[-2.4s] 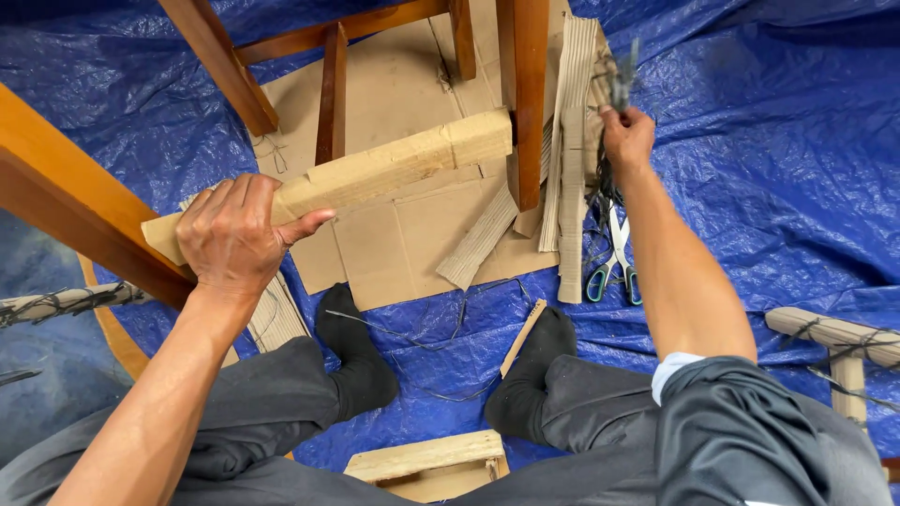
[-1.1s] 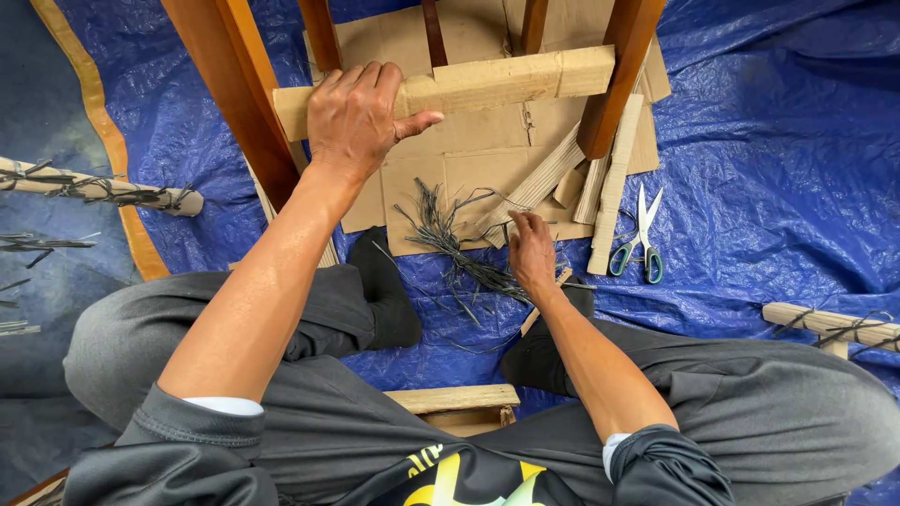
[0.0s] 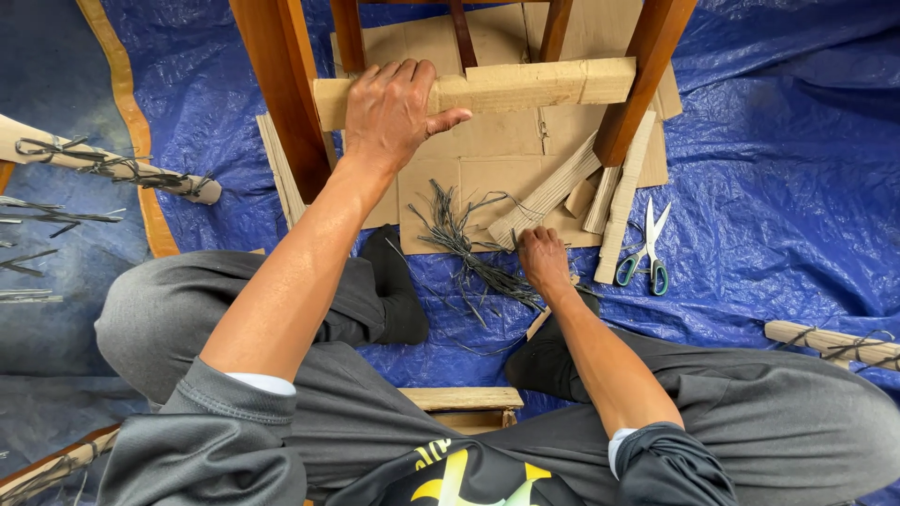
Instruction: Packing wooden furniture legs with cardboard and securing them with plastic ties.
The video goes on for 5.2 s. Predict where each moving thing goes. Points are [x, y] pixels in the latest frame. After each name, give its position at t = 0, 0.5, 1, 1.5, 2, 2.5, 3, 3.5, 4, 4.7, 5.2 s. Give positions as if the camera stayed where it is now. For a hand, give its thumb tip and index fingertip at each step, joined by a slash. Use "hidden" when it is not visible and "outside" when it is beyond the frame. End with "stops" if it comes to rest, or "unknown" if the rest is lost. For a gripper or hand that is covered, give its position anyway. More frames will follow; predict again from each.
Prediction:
grey plastic tie: [512, 236] [510, 223] [518, 213] [501, 176] [435, 52] [450, 35] [435, 50] [454, 86] [453, 96] [455, 97] [464, 81]
left hand: [474, 122]/[416, 87] [476, 121]/[416, 91] [474, 121]/[419, 86] [469, 121]/[417, 86] [427, 120]/[424, 67] [423, 121]/[436, 74] [434, 80]/[433, 46] [459, 112]/[456, 73] [458, 109]/[454, 63] [462, 126]/[457, 45] [454, 108]/[462, 59]
right hand: [519, 247]/[522, 238] [525, 215]/[525, 217] [527, 215]/[522, 217] [520, 135]/[513, 130] [471, 17]/[460, 22] outside [477, 2]/[467, 8] [480, 6]/outside [452, 129]/[453, 124] [464, 134]/[447, 148] [470, 84]/[470, 107]

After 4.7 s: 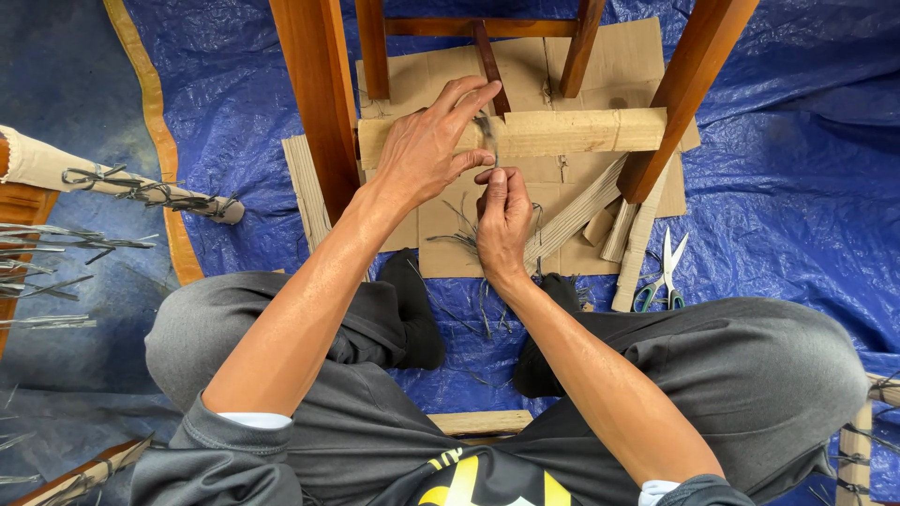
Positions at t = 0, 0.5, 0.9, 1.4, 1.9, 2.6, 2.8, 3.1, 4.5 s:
left hand: [495, 164]/[494, 86] [489, 147]/[500, 101] [489, 145]/[490, 111] [502, 154]/[481, 121] [501, 152]/[477, 118] [483, 167]/[478, 138] [483, 164]/[479, 136] [484, 158]/[475, 134] [468, 70]/[464, 46]
right hand: [496, 171]/[478, 184] [507, 126]/[505, 146] [498, 161]/[483, 179] [489, 175]/[476, 191] [481, 184]/[473, 199] [479, 134]/[478, 131] [480, 133]/[476, 131] [508, 161]/[472, 178] [529, 107]/[530, 115]

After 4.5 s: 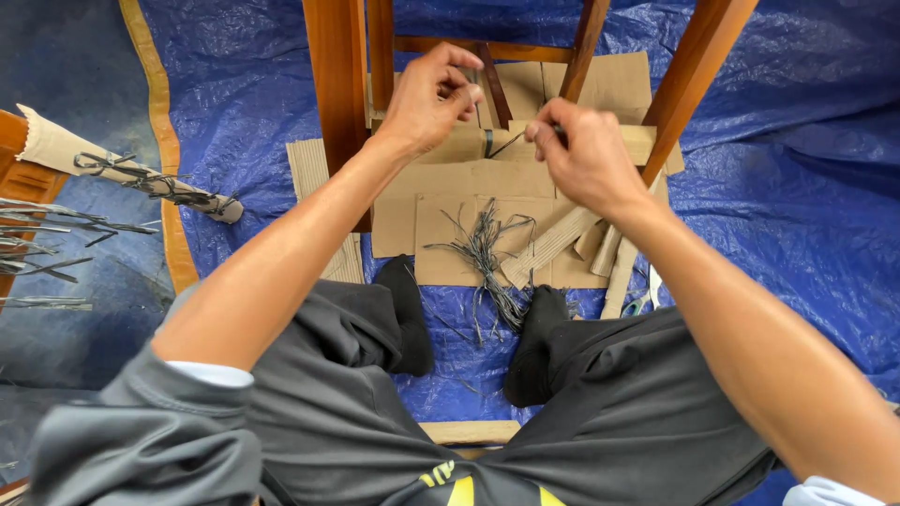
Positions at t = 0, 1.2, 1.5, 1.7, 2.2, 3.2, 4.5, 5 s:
grey plastic tie: [488, 142] [479, 132] [479, 133] [476, 134] [476, 134] [476, 135] [483, 130] [473, 124]
left hand: [478, 90]/[476, 67] [476, 79]/[461, 85] [481, 78]/[468, 76] [477, 74]/[465, 74] [481, 130]/[457, 121] [472, 135]/[462, 103] [458, 162]/[459, 164] [456, 161]/[456, 164]
right hand: [534, 125]/[535, 132] [483, 119]/[478, 122] [490, 123]/[481, 126] [492, 126]/[474, 129] [479, 116]/[478, 132] [486, 135]/[493, 129] [483, 99]/[488, 95] [478, 127]/[481, 120]

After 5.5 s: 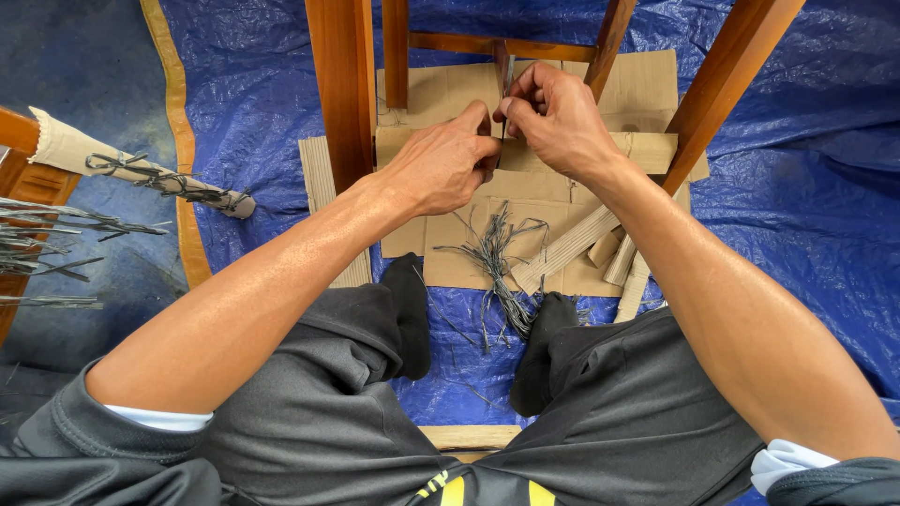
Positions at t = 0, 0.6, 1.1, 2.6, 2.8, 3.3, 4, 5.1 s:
left hand: [479, 171]/[480, 172] [496, 144]/[488, 149] [488, 141]/[478, 145] [506, 131]/[500, 134] [499, 124]/[493, 130] [495, 130]/[483, 127] [479, 154]/[477, 154] [489, 165]/[487, 158]
right hand: [506, 102]/[510, 105] [528, 92]/[521, 80] [507, 138]/[502, 135] [505, 80]/[501, 78] [517, 66]/[511, 62] [501, 131]/[506, 134] [499, 123]/[504, 124] [502, 134]/[500, 145]

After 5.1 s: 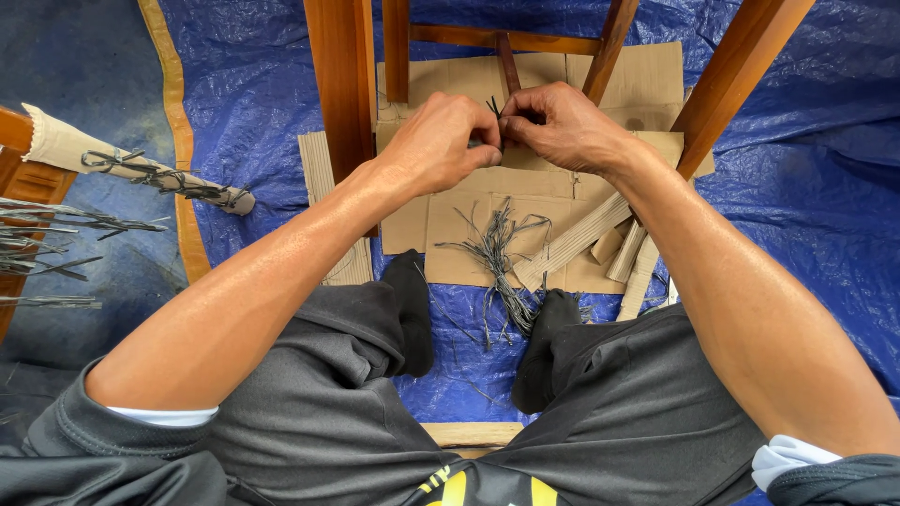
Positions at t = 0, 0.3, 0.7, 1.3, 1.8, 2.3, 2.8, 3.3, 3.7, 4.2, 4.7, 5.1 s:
left hand: [493, 155]/[491, 148] [476, 117]/[480, 110] [492, 145]/[493, 135] [498, 142]/[493, 134] [490, 118]/[487, 110] [491, 135]/[497, 126] [498, 139]/[483, 130] [492, 144]/[478, 138] [470, 128]/[470, 114] [358, 152]/[361, 126] [238, 229]/[240, 223] [260, 302]/[259, 297]
right hand: [506, 123]/[504, 135] [506, 123]/[503, 135] [507, 139]/[508, 134] [518, 136]/[517, 126] [515, 132]/[516, 114] [511, 131]/[515, 119] [523, 120]/[523, 114] [526, 119]/[526, 113] [561, 74]/[567, 69] [687, 44]/[679, 47] [777, 56]/[741, 69] [599, 260]/[604, 261]

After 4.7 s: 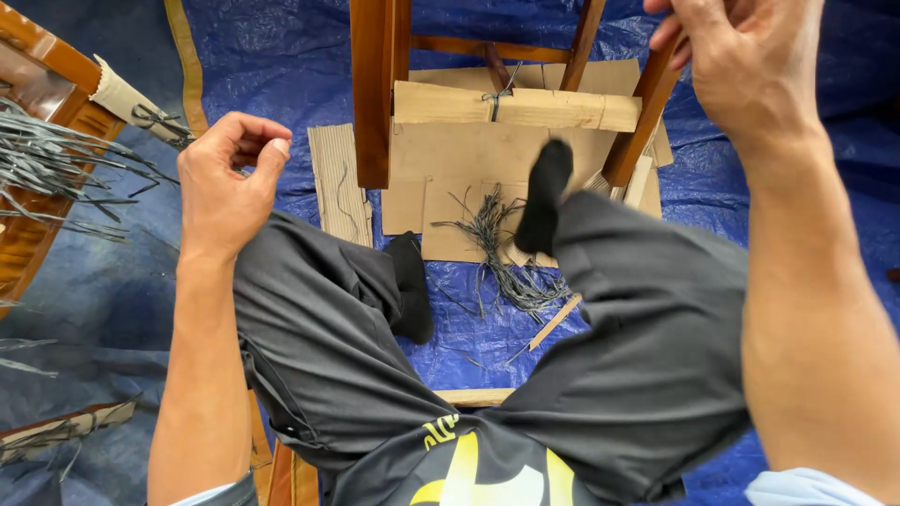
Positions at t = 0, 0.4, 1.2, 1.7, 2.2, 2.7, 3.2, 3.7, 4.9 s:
bundle of grey plastic ties: [491, 247] [491, 247] [491, 247] [491, 247] [491, 247] [476, 258] [563, 170] [604, 143] [597, 152]
grey plastic tie: hidden hidden hidden [451, 319] [442, 269] [417, 288] [388, 274] [406, 277] [432, 252]
left hand: [281, 138]/[282, 135] [294, 201]/[292, 198] [443, 306]/[442, 295] [441, 324]/[444, 309] [436, 268]/[437, 268] [399, 285]/[403, 286] [365, 281]/[372, 281] [396, 283]/[401, 284] [422, 257]/[423, 257]
right hand: outside [570, 184]/[574, 187] [469, 247]/[471, 245] [470, 204]/[462, 202] [495, 217]/[488, 215] [469, 266]/[492, 255] [572, 178]/[579, 164] [634, 164]/[637, 154] [612, 168]/[614, 164]

